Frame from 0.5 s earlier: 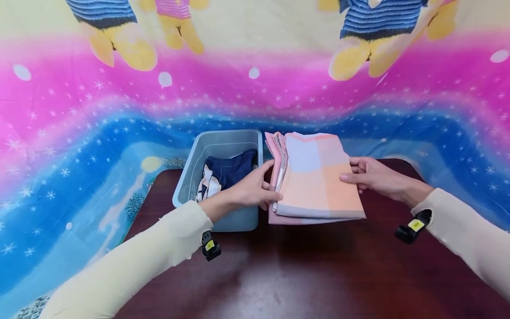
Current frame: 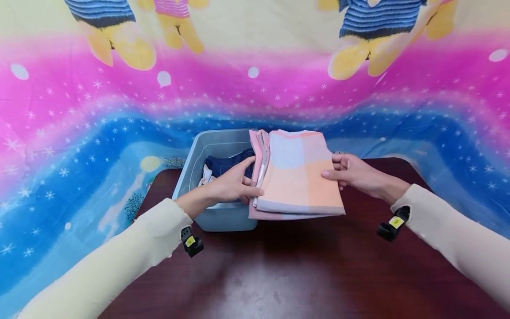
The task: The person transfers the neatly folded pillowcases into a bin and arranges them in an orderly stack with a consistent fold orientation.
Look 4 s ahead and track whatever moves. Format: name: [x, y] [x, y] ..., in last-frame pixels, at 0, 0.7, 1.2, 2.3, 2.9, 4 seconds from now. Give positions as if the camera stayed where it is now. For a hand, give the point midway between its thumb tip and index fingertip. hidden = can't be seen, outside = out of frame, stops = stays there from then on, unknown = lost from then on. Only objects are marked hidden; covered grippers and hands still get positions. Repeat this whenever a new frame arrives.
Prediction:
folded pastel plaid pillowcases: [294, 175] [274, 169] [264, 166] [236, 160] [226, 160] [222, 161]
left hand: [263, 173] [244, 167] [233, 165] [209, 157] [200, 156] [197, 159]
right hand: [321, 167] [301, 162] [289, 159] [263, 154] [251, 156] [243, 158]

